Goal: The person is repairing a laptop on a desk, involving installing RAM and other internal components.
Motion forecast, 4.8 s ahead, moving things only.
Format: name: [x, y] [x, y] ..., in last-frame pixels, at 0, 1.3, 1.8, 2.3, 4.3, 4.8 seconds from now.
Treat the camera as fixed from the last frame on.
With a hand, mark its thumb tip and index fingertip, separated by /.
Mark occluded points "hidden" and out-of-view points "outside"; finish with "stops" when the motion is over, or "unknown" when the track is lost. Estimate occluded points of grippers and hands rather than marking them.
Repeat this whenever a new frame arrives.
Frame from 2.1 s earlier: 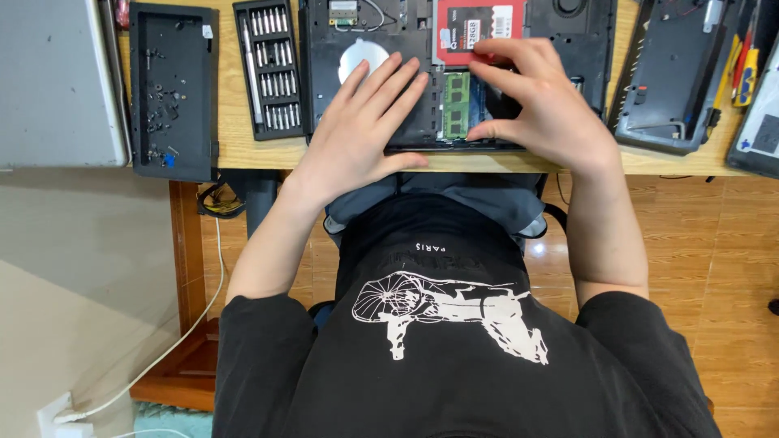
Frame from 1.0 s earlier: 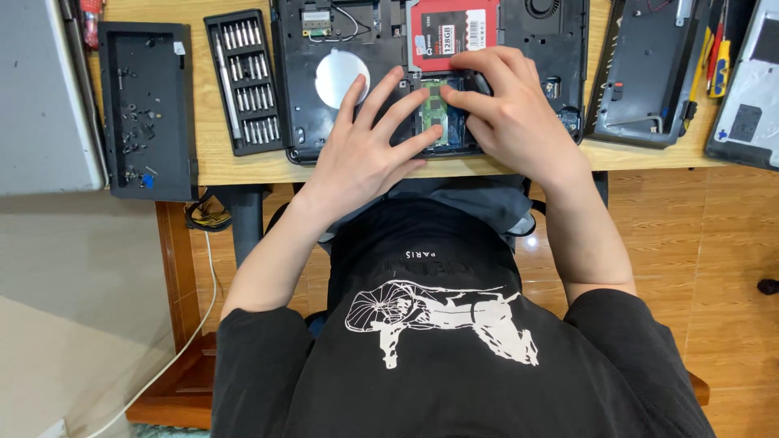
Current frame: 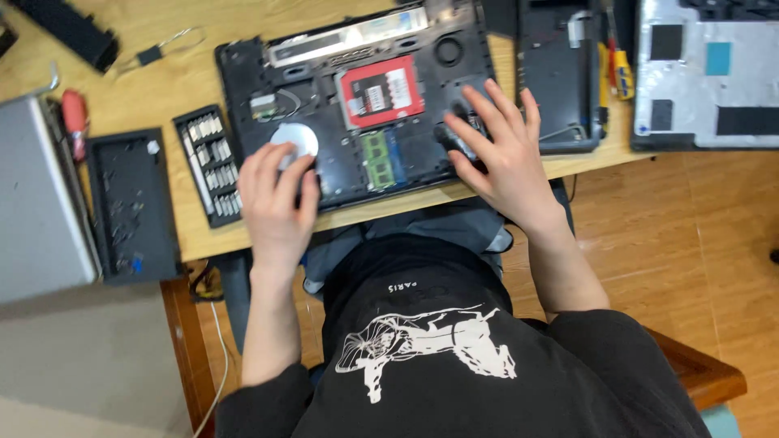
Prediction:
black laptop bottom cover: [708, 73] [708, 73] [708, 73] [708, 73] [590, 71] [443, 129]
right hand: [453, 157]/[444, 129] [453, 175]/[461, 123] [455, 179]/[465, 127] [486, 181]/[496, 129] [705, 148]/[691, 134] [552, 159]/[553, 153]

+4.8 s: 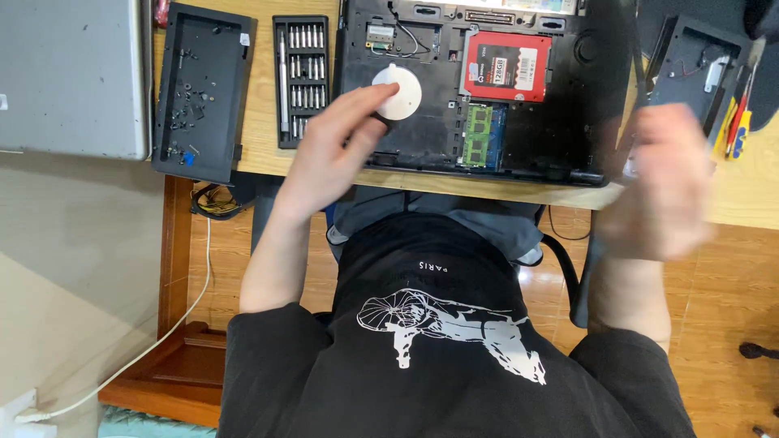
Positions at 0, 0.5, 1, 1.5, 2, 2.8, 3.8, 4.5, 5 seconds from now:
black laptop bottom cover: [635, 79] [483, 93] [481, 98] [494, 104] [581, 122] outside stops
black coin battery with red wire: hidden hidden hidden hidden hidden hidden [590, 158] [559, 185] [553, 173]
left hand: [390, 132]/[393, 87] [363, 81]/[361, 29] [367, 86]/[339, 39] [370, 68]/outside [507, 183]/[529, 146] [518, 188]/[550, 153] [576, 177]/[601, 129] [556, 201]/[574, 170] [538, 167]/[546, 159]
right hand: [668, 168]/[669, 163] [485, 184]/[500, 137] [554, 159]/[574, 124] [587, 165]/[594, 136] unknown

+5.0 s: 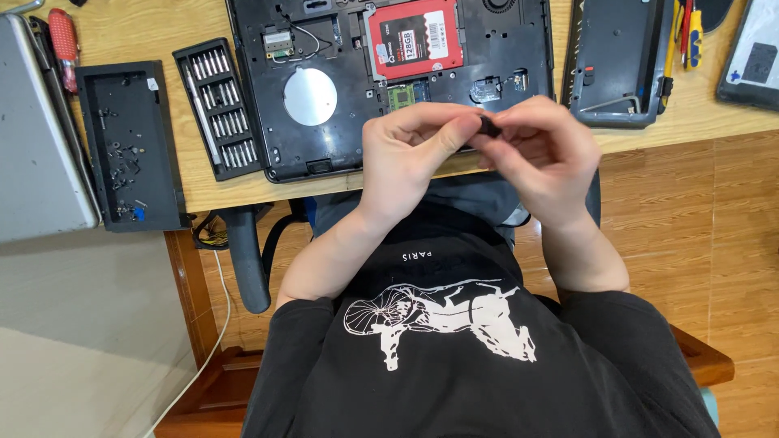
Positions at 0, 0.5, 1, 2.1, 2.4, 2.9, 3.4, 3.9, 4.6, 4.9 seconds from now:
black coin battery with red wire: [487, 127] [496, 127] [499, 139] [489, 92] [498, 114] [560, 173] [575, 199] [584, 187] [508, 138] [486, 125]
left hand: [467, 126]/[476, 114] [469, 127]/[488, 117] [473, 138]/[497, 130] [474, 105]/[479, 81] [492, 129]/[496, 107] [545, 208]/[563, 186] [550, 228]/[570, 208] [557, 221]/[582, 201] [496, 161]/[500, 143] [477, 137]/[475, 121]
right hand: [493, 153]/[504, 118] [518, 118]/[522, 125] [511, 138]/[531, 133] [574, 91]/[570, 86] [549, 85]/[554, 75] [537, 88]/[553, 87] [553, 127]/[571, 121] [579, 134]/[563, 144] [546, 87]/[554, 81] [550, 115]/[547, 97]

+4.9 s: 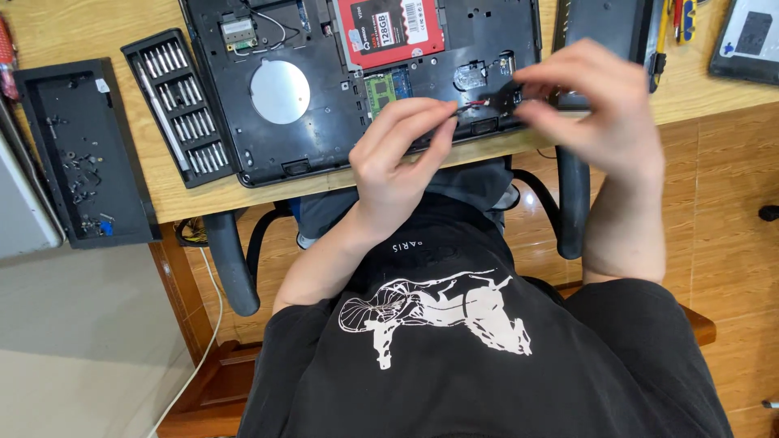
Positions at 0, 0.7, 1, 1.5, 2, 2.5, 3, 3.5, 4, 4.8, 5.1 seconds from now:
black coin battery with red wire: [460, 109] [458, 111] [467, 107] [636, 103] [611, 158] [490, 153] [492, 128] [495, 129] [493, 129] [492, 127] [491, 122]
left hand: [452, 122]/[447, 106] [448, 121]/[445, 95] [453, 123]/[463, 98] [512, 141]/[517, 116] [502, 141]/[517, 122] [496, 119]/[509, 113] [460, 119]/[463, 96] [466, 122]/[469, 97] [462, 121]/[468, 96] [465, 118]/[471, 93] [479, 121]/[474, 93]
right hand: [529, 93]/[524, 75] [485, 114]/[494, 100] [485, 118]/[484, 101] [556, 99]/[559, 88] [524, 130]/[533, 121] [514, 115]/[531, 102] [528, 63]/[531, 55] [526, 65]/[528, 60] [522, 63]/[525, 57] [518, 64]/[534, 55] [519, 65]/[526, 53]

